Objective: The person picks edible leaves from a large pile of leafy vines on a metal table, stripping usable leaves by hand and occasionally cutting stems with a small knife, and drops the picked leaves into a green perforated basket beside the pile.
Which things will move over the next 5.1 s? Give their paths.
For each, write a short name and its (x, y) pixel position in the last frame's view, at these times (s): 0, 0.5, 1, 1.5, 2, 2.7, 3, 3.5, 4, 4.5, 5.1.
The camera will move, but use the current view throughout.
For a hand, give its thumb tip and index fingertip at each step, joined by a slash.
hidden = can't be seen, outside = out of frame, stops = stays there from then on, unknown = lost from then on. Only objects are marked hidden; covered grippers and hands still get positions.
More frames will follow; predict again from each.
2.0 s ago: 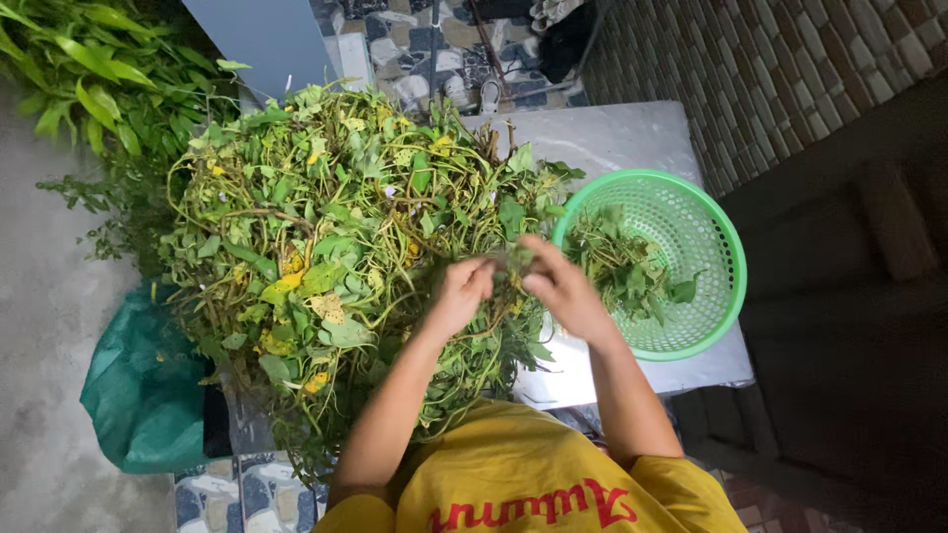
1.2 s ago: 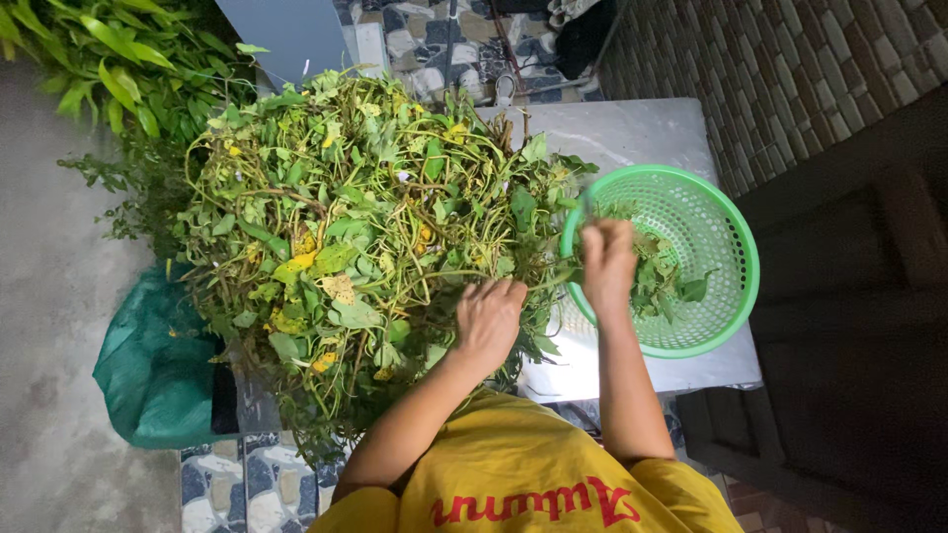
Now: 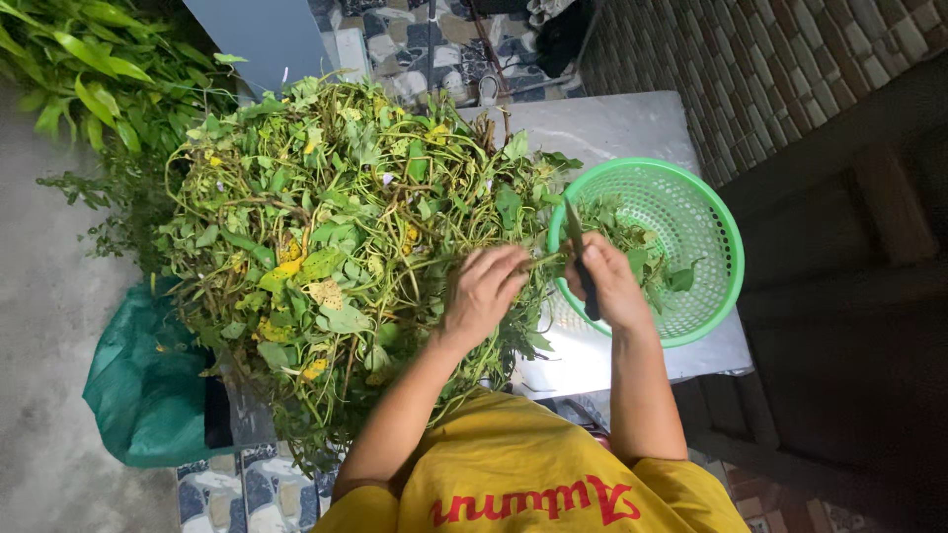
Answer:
small knife with black handle: (581, 255) (519, 259) (612, 222) (569, 261) (588, 266) (617, 232) (666, 260) (506, 282) (500, 209) (510, 210) (655, 175)
short leafy vine stem: (542, 262) (515, 278) (530, 288) (528, 261) hidden hidden hidden hidden hidden hidden hidden
long leafy vine: hidden hidden hidden hidden (466, 243) (490, 221) (480, 232) (414, 264) (419, 237) (443, 223) (511, 190)
left hand: (519, 278)/(514, 250) (509, 284)/(514, 286) (523, 297)/(520, 302) (504, 264)/(497, 254) (458, 244)/(460, 239) (423, 222)/(429, 214) (374, 213)/(375, 209) (313, 245)/(310, 224) (331, 248)/(336, 239) (392, 290)/(396, 262) (463, 234)/(458, 209)
right hand: (588, 246)/(571, 250) (528, 277)/(534, 261) (614, 229)/(621, 221) (578, 259)/(578, 248) (588, 247)/(587, 228) (580, 241)/(589, 232) (620, 259)/(630, 246) (495, 302)/(505, 296) (491, 224)/(496, 222) (501, 222)/(512, 229) (607, 191)/(612, 184)

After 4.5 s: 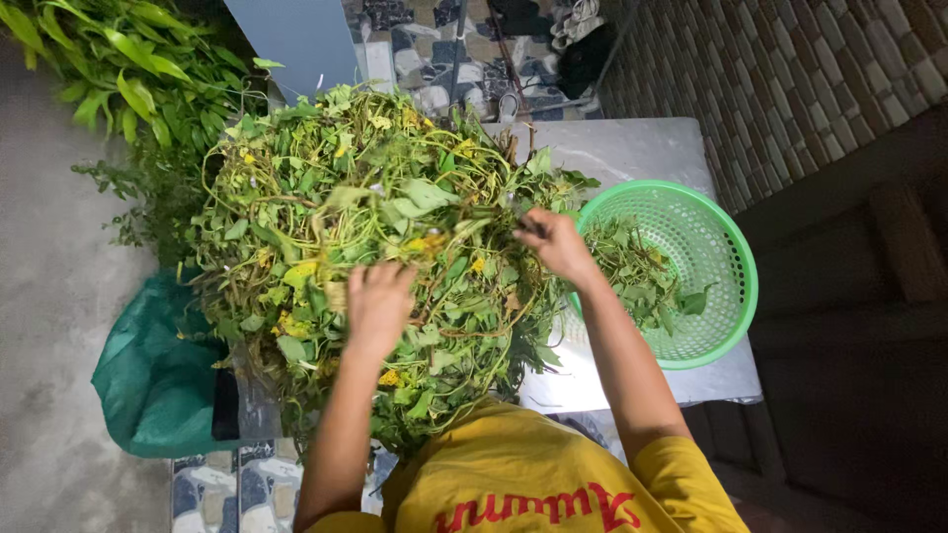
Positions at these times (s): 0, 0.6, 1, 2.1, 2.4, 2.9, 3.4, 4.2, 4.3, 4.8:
small knife with black handle: (526, 224) (674, 197) (709, 198) (534, 271) (523, 273) (625, 274) (540, 287) (619, 284) (587, 288) (574, 271)
long leafy vine: (459, 232) (532, 203) (548, 196) (488, 251) (480, 250) (533, 286) (522, 274) (520, 292) (526, 286) hidden
left hand: (406, 295)/(411, 268) (480, 244)/(476, 219) (523, 194)/(528, 186) (456, 243)/(456, 234) (439, 254)/(438, 243) (501, 296)/(500, 296) (508, 274)/(509, 268) (512, 296)/(513, 299) (514, 292)/(514, 292) (470, 268)/(447, 232)
right hand: (517, 235)/(527, 242) (626, 210)/(631, 204) (664, 206)/(668, 200) (541, 275)/(520, 252) (535, 283)/(533, 278) (644, 236)/(641, 233) (542, 283)/(539, 253) (619, 251)/(636, 228) (586, 270)/(581, 242) (572, 275)/(570, 267)

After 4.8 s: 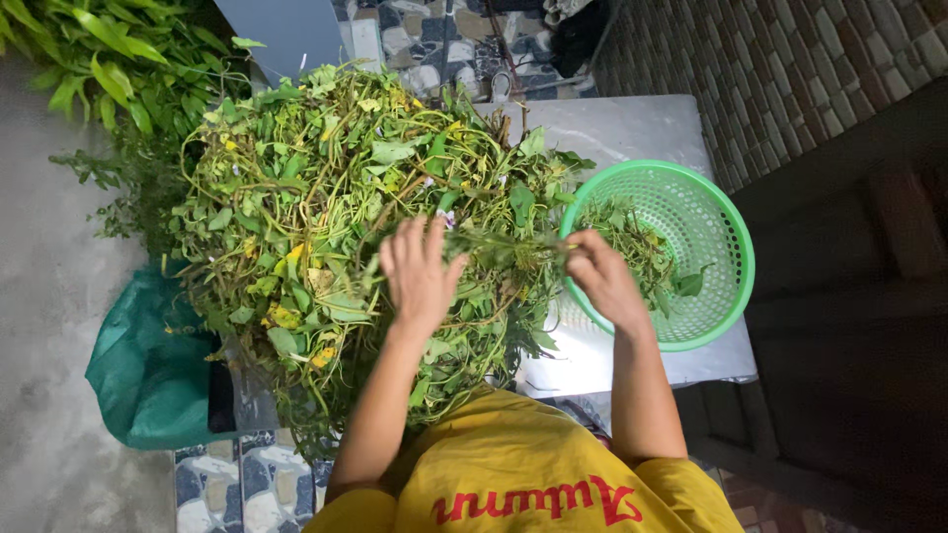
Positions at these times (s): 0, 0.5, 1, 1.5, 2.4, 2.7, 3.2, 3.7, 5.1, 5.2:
small knife with black handle: (570, 255) (612, 265) (606, 283) (582, 216) (516, 269) (521, 283) (528, 249) (627, 256) (545, 259) (512, 268)
green vine with broad leaves: (507, 244) (524, 236) (538, 232) (531, 253) (477, 255) (476, 260) (488, 249) (485, 265) (507, 266) (509, 264)
left hand: (464, 254)/(439, 218) (478, 261)/(462, 225) (494, 230)/(491, 218) (492, 270)/(490, 275) (441, 259)/(445, 262) (443, 260)/(447, 263) (452, 275)/(452, 273) (458, 279)/(460, 275) (496, 273)/(495, 268) (504, 271)/(503, 267)
right hand: (568, 259)/(565, 251) (620, 243)/(605, 242) (620, 286)/(601, 266) (582, 233)/(587, 234) (521, 275)/(511, 244) (522, 276)/(506, 260) (537, 263)/(536, 245) (643, 218)/(675, 206) (551, 274)/(551, 236) (528, 284)/(526, 254)

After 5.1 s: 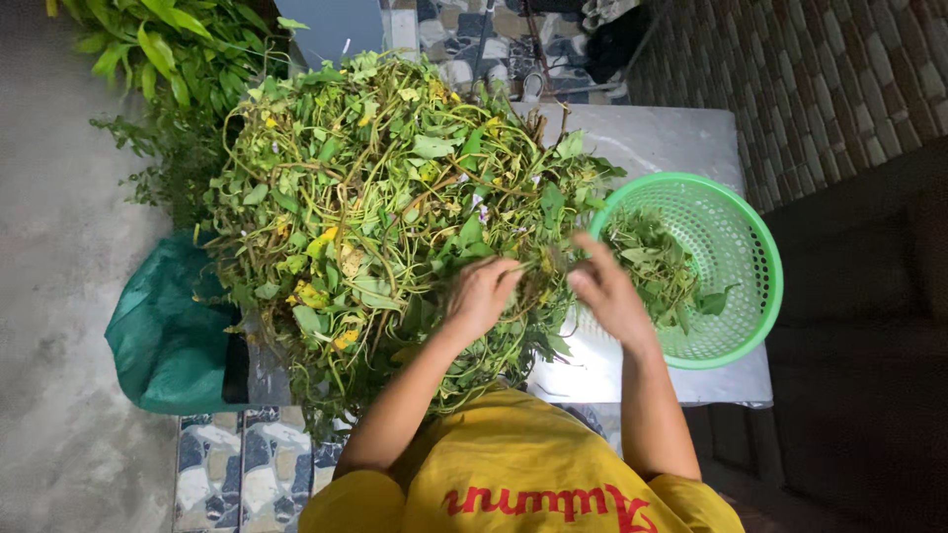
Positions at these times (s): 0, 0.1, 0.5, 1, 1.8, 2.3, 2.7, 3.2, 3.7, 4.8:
small knife with black handle: (567, 264) (533, 270) (697, 223) (587, 273) (571, 282) (624, 297) (694, 253) (597, 268) (519, 256) (579, 261)
small leafy sprig: hidden hidden hidden hidden (564, 314) (594, 327) (654, 275) hidden hidden hidden
thick leafy vine stem: hidden hidden hidden hidden hidden hidden hidden hidden (456, 224) (511, 231)
left hand: (517, 273)/(516, 268) (525, 272)/(524, 268) (464, 179)/(464, 171) (393, 210)/(384, 198) (443, 270)/(434, 249) (447, 270)/(437, 252) (439, 239)/(434, 224) (382, 149)/(379, 151) (487, 226)/(485, 214) (473, 261)/(461, 238)
right hand: (572, 279)/(576, 241) (548, 287)/(549, 257) (693, 239)/(689, 235) (578, 276)/(577, 268) (558, 282)/(559, 281) (603, 317)/(608, 322) (677, 269)/(724, 247) (594, 280)/(595, 261) (521, 280)/(548, 221) (575, 260)/(580, 232)

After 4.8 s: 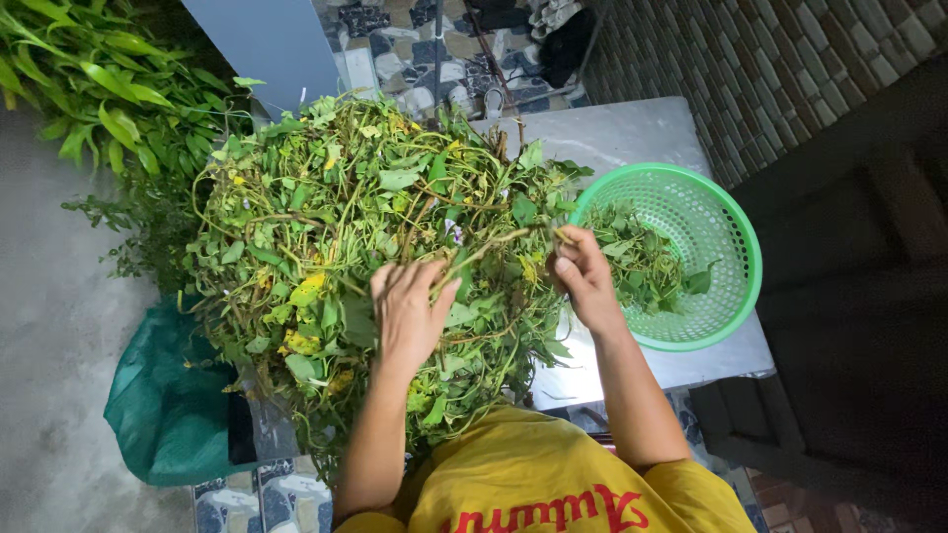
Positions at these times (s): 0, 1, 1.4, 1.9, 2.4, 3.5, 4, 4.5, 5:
small knife with black handle: (560, 264) (562, 280) (578, 269) (508, 283) (531, 226) (542, 263) (601, 260) (559, 278) (543, 319)
thick leafy vine stem: (489, 246) (523, 270) (471, 284) (467, 287) (454, 256) (488, 259) (470, 308) (475, 314) (489, 324)
left hand: (457, 281)/(441, 260) (509, 285)/(505, 289) (463, 281)/(457, 274) (457, 298)/(453, 287) (432, 277)/(430, 277) (461, 277)/(461, 268) (511, 314)/(518, 301) (510, 341)/(521, 325) (505, 348)/(513, 334)
right hand: (556, 263)/(556, 236) (574, 238)/(574, 233) (573, 257)/(582, 212) (527, 299)/(509, 266) (538, 241)/(547, 234) (542, 262)/(541, 243) (621, 216)/(623, 220) (565, 294)/(555, 274) (550, 328)/(561, 311)

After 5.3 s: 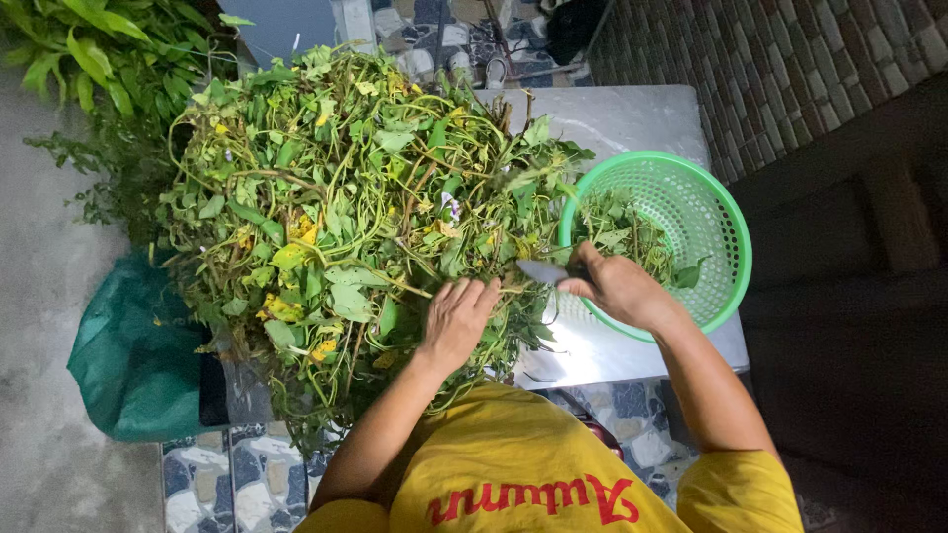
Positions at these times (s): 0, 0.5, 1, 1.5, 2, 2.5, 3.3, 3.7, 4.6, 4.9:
small knife with black handle: (548, 274) (574, 223) (536, 272) (539, 256) (543, 251) (545, 243) (618, 261) (523, 262) (569, 264) (545, 254)
thick leafy vine stem: (496, 289) (514, 281) (504, 265) (499, 266) (513, 268) (523, 272) (500, 218) (500, 259) (545, 232) (526, 229)
left hand: (489, 304)/(496, 281) (518, 302)/(526, 288) (506, 273)/(494, 244) (479, 265)/(459, 224) (500, 280)/(491, 272) (515, 287)/(510, 286) (467, 252)/(476, 254) (486, 270)/(496, 277) (537, 246)/(539, 241) (523, 220)/(518, 218)
right hand: (562, 289)/(581, 269) (579, 240)/(591, 241) (546, 288)/(551, 236) (546, 274)/(541, 245) (547, 272)/(553, 238) (544, 259)/(553, 234) (625, 244)/(648, 209) (530, 278)/(535, 244) (594, 263)/(552, 239) (569, 239)/(526, 238)

